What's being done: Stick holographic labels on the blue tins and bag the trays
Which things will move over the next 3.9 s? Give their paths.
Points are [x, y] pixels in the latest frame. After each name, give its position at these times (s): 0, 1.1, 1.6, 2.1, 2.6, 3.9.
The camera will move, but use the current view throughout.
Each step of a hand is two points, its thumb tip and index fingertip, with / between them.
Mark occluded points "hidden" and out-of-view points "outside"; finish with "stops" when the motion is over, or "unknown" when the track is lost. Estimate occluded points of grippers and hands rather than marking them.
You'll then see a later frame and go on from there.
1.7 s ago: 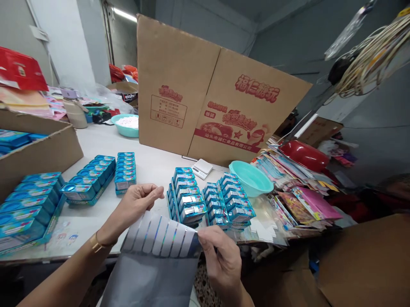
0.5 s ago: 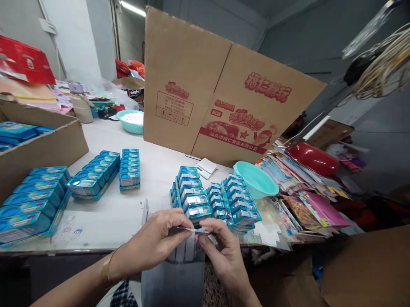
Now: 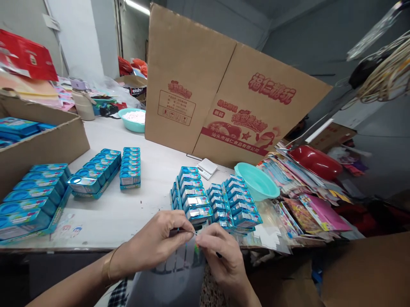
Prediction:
holographic label sheet: [170, 271] [160, 282] [160, 278] [159, 280] [126, 268] [158, 186]
holographic label: hidden hidden hidden hidden [194, 202] [185, 166]
left hand: [189, 233]/[193, 243] [188, 234]/[192, 244] [186, 231]/[191, 242] [185, 231]/[191, 242] [172, 219]/[184, 204] [182, 165]/[173, 171]
right hand: [205, 248]/[195, 242] [198, 235]/[196, 242] [200, 233]/[197, 230] [204, 240]/[195, 237] [209, 206]/[208, 214] [191, 163]/[193, 168]

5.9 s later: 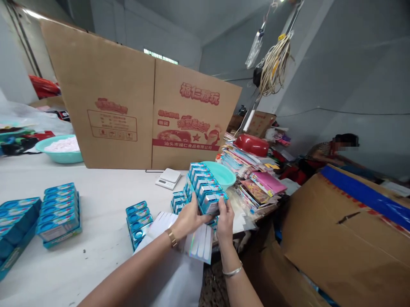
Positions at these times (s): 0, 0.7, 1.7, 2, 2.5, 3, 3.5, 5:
holographic label sheet: hidden outside outside [100, 283] [90, 306] outside outside outside
right hand: [221, 199]/[217, 196] outside [170, 270]/[155, 265] unknown

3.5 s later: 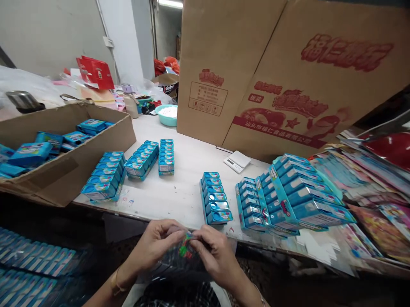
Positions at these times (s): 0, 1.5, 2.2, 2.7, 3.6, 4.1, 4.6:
holographic label sheet: [179, 258] [195, 265] [192, 269] [216, 279] [229, 290] [231, 290] [237, 284]
left hand: [185, 233]/[187, 236] [179, 236]/[173, 240] [177, 242]/[172, 243] [220, 266]/[231, 256] [232, 274]/[238, 285] [228, 272]/[231, 287] [219, 267]/[225, 270]
right hand: [192, 241]/[190, 246] [226, 267]/[215, 259] [236, 271]/[237, 278] [236, 273]/[234, 277] [262, 288]/[255, 278] [273, 293]/[267, 270] [280, 278]/[280, 295]

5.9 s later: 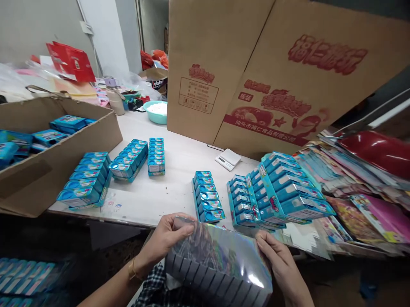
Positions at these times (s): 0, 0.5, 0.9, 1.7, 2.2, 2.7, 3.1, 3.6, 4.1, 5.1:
holographic label sheet: [218, 260] [197, 254] [197, 255] [197, 255] [192, 245] [195, 266] [195, 266] [195, 266] [201, 257] [193, 260]
holographic label: hidden hidden hidden hidden [216, 219] [208, 218] [207, 215] [209, 215] [207, 216] [212, 214]
left hand: [195, 227]/[198, 220] [207, 225]/[211, 237] [204, 219]/[202, 204] [203, 220]/[206, 207] [188, 206]/[190, 208] [203, 233]/[206, 229] [202, 212]/[198, 227] [203, 213]/[200, 228] [194, 210]/[197, 230] [201, 218]/[204, 226]
right hand: [257, 238]/[259, 250] [215, 230]/[212, 241] [213, 233]/[208, 223] [209, 235]/[202, 232] [227, 216]/[226, 224] [219, 209]/[220, 218] [218, 208]/[218, 215] [219, 209]/[217, 214] [219, 210]/[221, 208] [203, 246]/[196, 233]

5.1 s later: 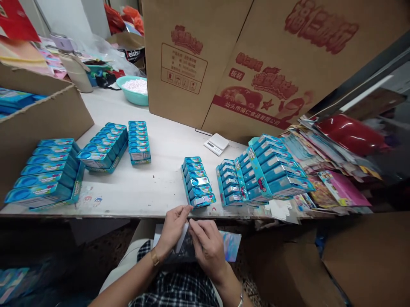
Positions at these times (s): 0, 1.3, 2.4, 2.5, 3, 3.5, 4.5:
holographic label sheet: [186, 245] [188, 227] [189, 222] [182, 222] [184, 230] [183, 230] [189, 211]
left hand: [192, 206]/[195, 212] [192, 194]/[190, 204] [184, 189]/[188, 195] [178, 189]/[187, 194] [185, 205]/[182, 194] [185, 207]/[184, 193] [187, 180]/[186, 192]
right hand: [195, 232]/[187, 221] [200, 184]/[200, 191] [199, 193]/[200, 184] [184, 209]/[180, 200] [189, 215]/[184, 209] [189, 216]/[184, 216] [201, 174]/[201, 180]

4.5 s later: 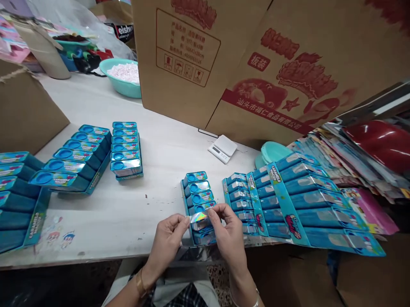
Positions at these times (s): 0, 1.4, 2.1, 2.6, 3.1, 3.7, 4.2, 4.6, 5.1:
holographic label sheet: [192, 254] [191, 298] outside outside outside [194, 295] [189, 242] [186, 247] [185, 277]
holographic label: hidden hidden hidden hidden hidden [197, 237] [196, 200] [197, 197] [201, 198]
left hand: [191, 217]/[189, 231] [189, 238]/[189, 245] [201, 289]/[198, 253] [197, 269]/[195, 240] [196, 259]/[194, 235] [178, 247]/[194, 234] [189, 197]/[185, 214] [191, 196]/[187, 212] [186, 210]/[187, 222]
right hand: [211, 208]/[210, 215] [208, 290]/[206, 270] outside/[198, 294] [206, 300]/[196, 294] [203, 287]/[196, 285] [210, 224]/[209, 232] [206, 193]/[204, 197] [205, 192]/[203, 197] [211, 225]/[209, 214]

